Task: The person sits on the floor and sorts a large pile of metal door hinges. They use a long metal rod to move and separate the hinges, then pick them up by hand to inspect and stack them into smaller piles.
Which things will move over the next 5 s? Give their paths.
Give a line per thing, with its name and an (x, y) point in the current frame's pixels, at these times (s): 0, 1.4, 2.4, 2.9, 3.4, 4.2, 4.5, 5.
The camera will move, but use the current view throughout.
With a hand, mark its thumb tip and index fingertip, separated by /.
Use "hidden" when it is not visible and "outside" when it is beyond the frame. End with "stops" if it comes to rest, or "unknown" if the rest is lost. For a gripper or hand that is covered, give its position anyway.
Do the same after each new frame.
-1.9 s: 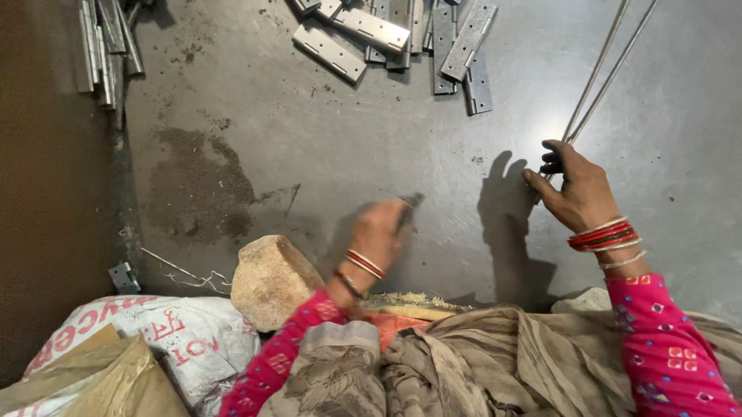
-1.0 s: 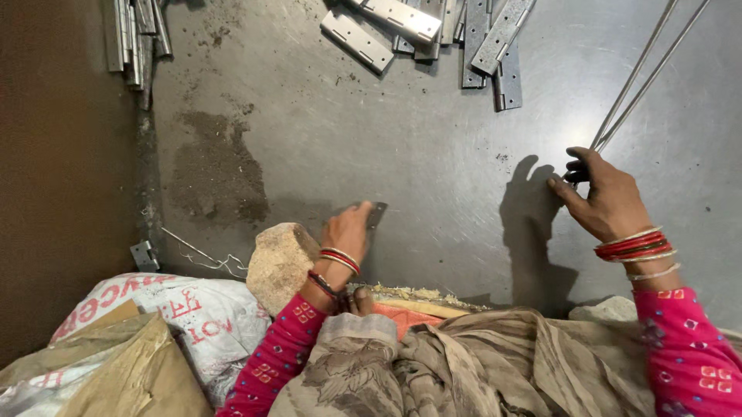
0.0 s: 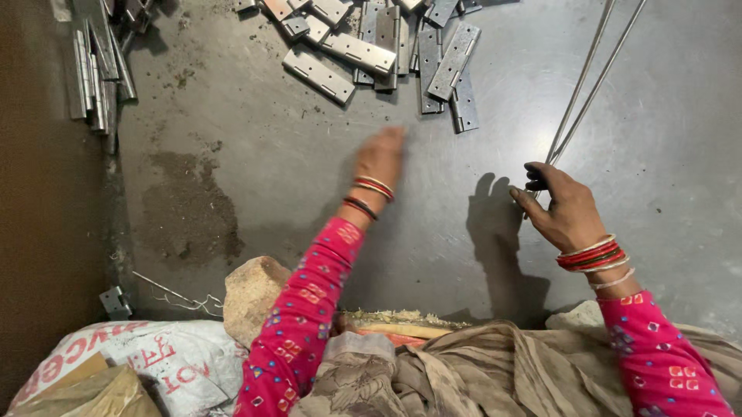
long bent metal rod hook: (591, 87) outside (369, 120) outside outside outside outside outside
left hand: (394, 140)/(399, 132) (280, 212)/(261, 199) (287, 211)/(271, 199) (299, 214)/(281, 198) (302, 214)/(290, 201) (301, 213)/(288, 199) (304, 215)/(292, 201) (312, 217)/(298, 198)
right hand: (512, 192)/(526, 166) (395, 86)/(396, 45) (427, 203)/(422, 172) outside (329, 8)/outside outside (436, 5)/outside outside

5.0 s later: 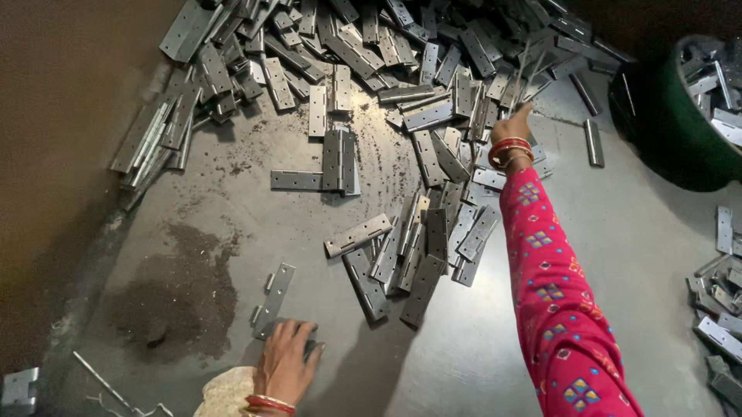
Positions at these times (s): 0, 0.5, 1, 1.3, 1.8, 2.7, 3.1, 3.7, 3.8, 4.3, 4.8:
long bent metal rod hook: (525, 75) (484, 120) (544, 176) (521, 105) (506, 140) (451, 59) (438, 85) (483, 75) (460, 82) (457, 132) (454, 131)
right hand: (503, 114)/(529, 95) (475, 188)/(481, 159) (537, 232)/(554, 209) (499, 144)/(532, 131) (491, 203)/(502, 177) (497, 116)/(479, 92) (479, 154)/(471, 121) (500, 146)/(503, 128) (488, 142)/(488, 123) (460, 192)/(472, 170) (463, 190)/(468, 169)

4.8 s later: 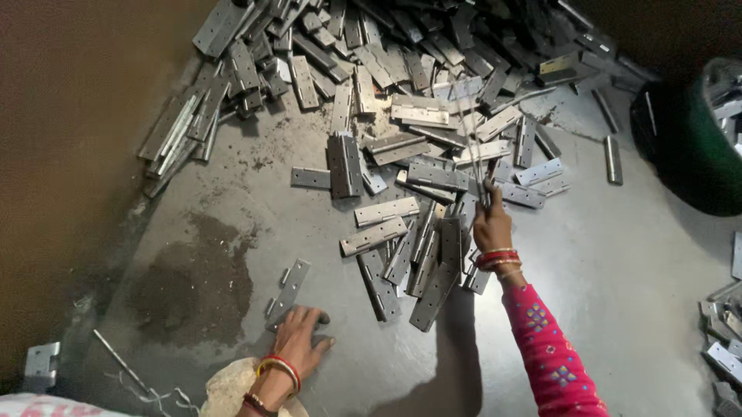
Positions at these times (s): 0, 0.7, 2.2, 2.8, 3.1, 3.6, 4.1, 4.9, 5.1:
long bent metal rod hook: (475, 145) (482, 151) (367, 161) (381, 109) (386, 117) (375, 204) (465, 136) (403, 173) (485, 150)
left hand: (331, 343)/(324, 317) (330, 335)/(322, 315) (334, 329)/(324, 310) (334, 335)/(324, 317) stops
right hand: (479, 204)/(486, 183) (490, 228)/(497, 205) (379, 228)/(386, 196) (380, 173)/(386, 147) (401, 193)/(401, 161) (401, 288)/(404, 256) (471, 207)/(477, 182) (422, 240)/(428, 215) (488, 209)/(495, 187)

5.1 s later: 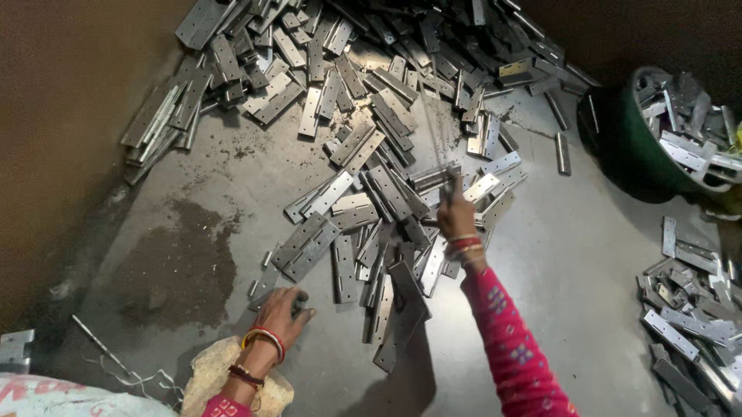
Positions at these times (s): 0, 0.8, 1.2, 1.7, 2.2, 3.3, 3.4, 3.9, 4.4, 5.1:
long bent metal rod hook: (438, 139) (495, 124) (553, 242) (495, 199) (547, 230) (590, 257) (615, 286) (606, 224) (545, 288) (478, 202)
bright silver folded hinge: hidden hidden (589, 203) (589, 203) (589, 203) (601, 215) (626, 243) hidden hidden (538, 310)
right hand: (443, 192)/(449, 172) (515, 180)/(509, 160) (559, 318)/(572, 294) (483, 265)/(495, 242) (536, 309)/(552, 287) (587, 324)/(596, 307) (608, 357)/(618, 340) (594, 294)/(606, 279) (533, 371)/(548, 349) (485, 292)/(497, 268)

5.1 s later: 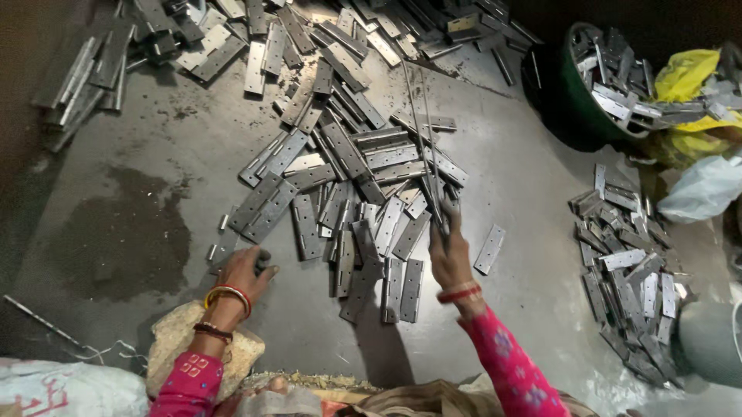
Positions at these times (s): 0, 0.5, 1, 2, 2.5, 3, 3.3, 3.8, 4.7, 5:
long bent metal rod hook: (424, 145) (315, 144) (376, 211) (341, 48) (346, 54) (350, 66) (338, 149) (272, 30) (304, 74) (366, 173)
wide open dark hinge: hidden (298, 71) (183, 133) stops
left hand: (276, 269)/(263, 258) (259, 254)/(226, 225) (258, 260)/(235, 230) (261, 259)/(234, 230) (259, 258)/(235, 231) (257, 259)/(233, 231) stops
right hand: (435, 230)/(445, 207) (339, 229)/(338, 197) (394, 279)/(395, 252) (351, 120)/(357, 93) (368, 129)/(367, 104) (367, 132)/(364, 101) (368, 229)/(370, 202) (293, 96)/(291, 77) (349, 149)/(344, 123) (400, 251)/(400, 225)

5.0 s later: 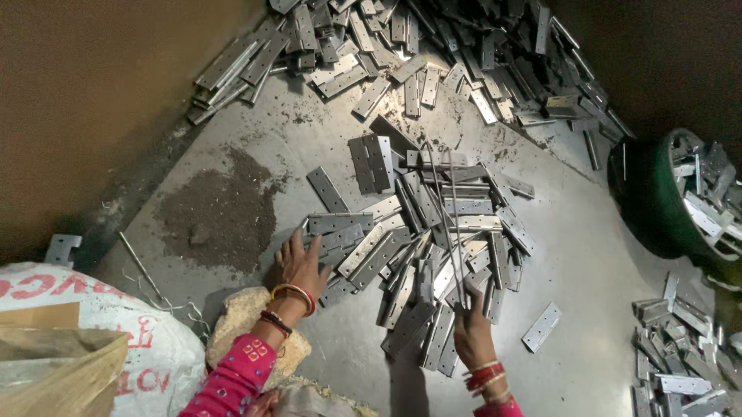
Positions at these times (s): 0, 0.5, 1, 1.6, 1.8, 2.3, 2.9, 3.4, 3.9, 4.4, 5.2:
long bent metal rod hook: (449, 226) (433, 99) (466, 215) (397, 134) (401, 179) (417, 289) (482, 258) (481, 279) stops
silver folded hinge: hidden hidden hidden hidden hidden (331, 251) (328, 249) (398, 342) (408, 348) (410, 342) (421, 340)
open steel hinge: hidden hidden hidden hidden hidden (367, 260) (367, 260) (367, 260) (369, 278) (412, 331) (427, 330)
shiny folded hinge: hidden hidden hidden hidden hidden hidden hidden (410, 296) (410, 296) (410, 296) (371, 294)
left hand: (328, 267)/(317, 236) (327, 270)/(318, 239) (324, 267)/(315, 235) (321, 269)/(312, 237) (324, 272)/(309, 233) (324, 288)/(312, 238) (323, 267)/(318, 258) (368, 326)/(362, 317) (352, 281)/(345, 274) (403, 361)/(402, 347) (351, 311)/(339, 291)
right hand: (459, 308)/(467, 284) (460, 156)/(460, 138) (486, 296)/(491, 275) (417, 209)/(419, 186) (425, 264)/(429, 236) (444, 386)/(451, 360) (483, 337)/(506, 317) (394, 337)/(395, 336) (410, 332)/(409, 336) (426, 336)/(398, 336) (413, 339)/(406, 338)

